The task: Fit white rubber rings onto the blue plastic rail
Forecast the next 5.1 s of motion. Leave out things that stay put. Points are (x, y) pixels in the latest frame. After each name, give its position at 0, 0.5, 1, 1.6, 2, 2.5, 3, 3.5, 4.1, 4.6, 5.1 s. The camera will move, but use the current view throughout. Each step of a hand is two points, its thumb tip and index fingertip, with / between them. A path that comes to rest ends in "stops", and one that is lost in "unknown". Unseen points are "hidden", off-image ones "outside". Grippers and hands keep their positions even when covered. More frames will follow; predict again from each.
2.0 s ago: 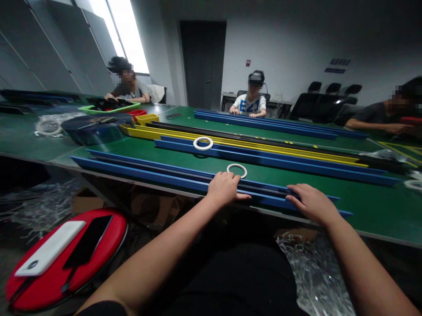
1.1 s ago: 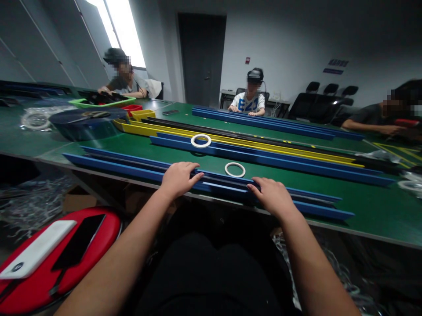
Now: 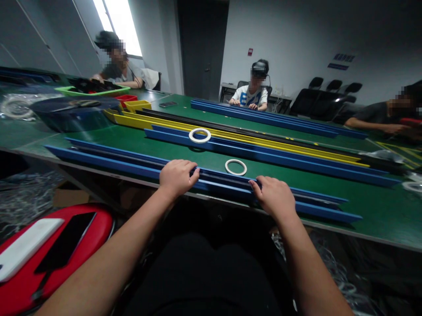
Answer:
long blue plastic rail: (204, 180) (206, 181) (206, 181) (207, 182) (207, 182) (208, 181) (207, 182) (209, 182) (227, 185) (250, 189) (259, 190)
left hand: (199, 170)/(198, 167) (198, 170)/(198, 167) (198, 170)/(198, 167) (198, 170)/(198, 168) (198, 170)/(197, 167) (198, 170)/(198, 167) (197, 170)/(198, 167) (197, 170)/(197, 167) (217, 173)/(213, 172) (250, 186)/(242, 177) (184, 173)/(183, 161)
right hand: (251, 182)/(258, 185) (252, 181)/(258, 185) (252, 181)/(258, 185) (253, 181)/(259, 185) (253, 182)/(259, 186) (253, 182)/(258, 185) (254, 182)/(257, 184) (254, 182)/(258, 185) (273, 184)/(275, 186) (293, 185)/(292, 187) (234, 185)/(244, 174)

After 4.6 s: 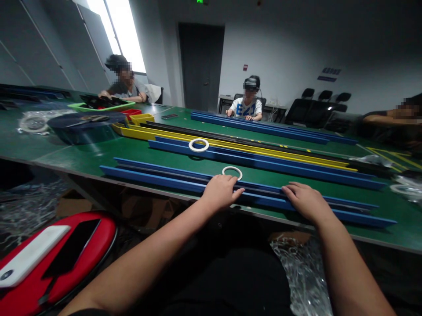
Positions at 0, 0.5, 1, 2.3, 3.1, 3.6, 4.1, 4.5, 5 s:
long blue plastic rail: (244, 193) (251, 194) (266, 197) (288, 204) (317, 211) (310, 209) (293, 203) (287, 201) (285, 201)
left hand: (243, 190)/(236, 182) (184, 180)/(183, 169) (200, 187)/(191, 175) (182, 184)/(178, 172) (222, 192)/(213, 179) (203, 190)/(202, 172) (201, 187)/(197, 176) (200, 187)/(199, 181) (200, 187)/(198, 181)
right hand: (282, 189)/(283, 191) (229, 189)/(239, 180) (245, 195)/(255, 188) (226, 193)/(237, 185) (269, 198)/(272, 190) (239, 189)/(244, 181) (234, 189)/(240, 182) stops

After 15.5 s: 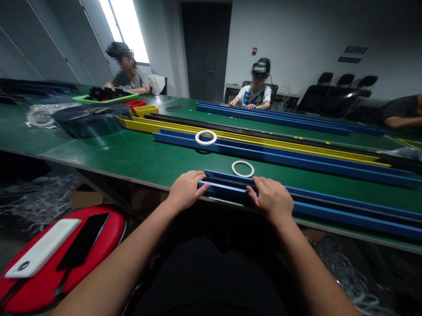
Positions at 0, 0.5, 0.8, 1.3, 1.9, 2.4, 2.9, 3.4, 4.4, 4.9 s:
long blue plastic rail: (309, 203) (309, 203) (309, 203) (308, 203) (309, 203) (309, 203) (309, 204) (314, 205) (333, 211) (339, 212)
white tape backing strip: hidden hidden hidden hidden (207, 180) (211, 180) (211, 180) (212, 180) (221, 180) (241, 178)
left hand: (209, 185)/(207, 177) (209, 185)/(208, 177) (209, 185)/(208, 177) (209, 185)/(208, 178) (210, 185)/(209, 179) (209, 185)/(210, 178) (209, 185)/(211, 179) (211, 175)/(211, 182) (215, 176)/(211, 180) (233, 169)/(227, 172)

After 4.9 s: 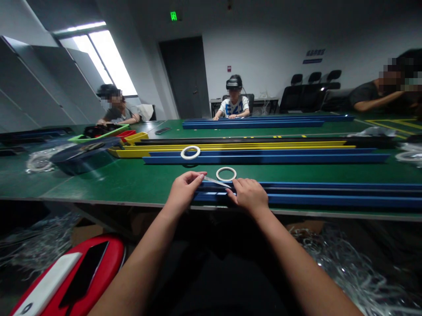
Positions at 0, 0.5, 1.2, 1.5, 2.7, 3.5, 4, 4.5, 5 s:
long blue plastic rail: (300, 195) (302, 194) (301, 194) (277, 191) (267, 196) (267, 194) (250, 197) (246, 199) (255, 196)
white tape backing strip: (215, 182) (224, 181) (208, 183) (200, 184) (198, 178) (215, 187) (195, 185) (191, 184) (207, 189)
left hand: (205, 175)/(203, 179) (223, 176)/(224, 176) (237, 194)/(227, 190) (209, 187)/(201, 185) (208, 177)/(203, 180) (217, 187)/(209, 194) (198, 181)/(188, 186) (203, 179)/(194, 187) (206, 186)/(204, 188)
right hand: (229, 190)/(235, 183) (229, 191)/(235, 182) (269, 203)/(269, 181) (240, 200)/(242, 180) (221, 204)/(225, 185) (255, 204)/(255, 184) (221, 208)/(228, 190) (212, 208)/(221, 191) (213, 204)/(221, 186)

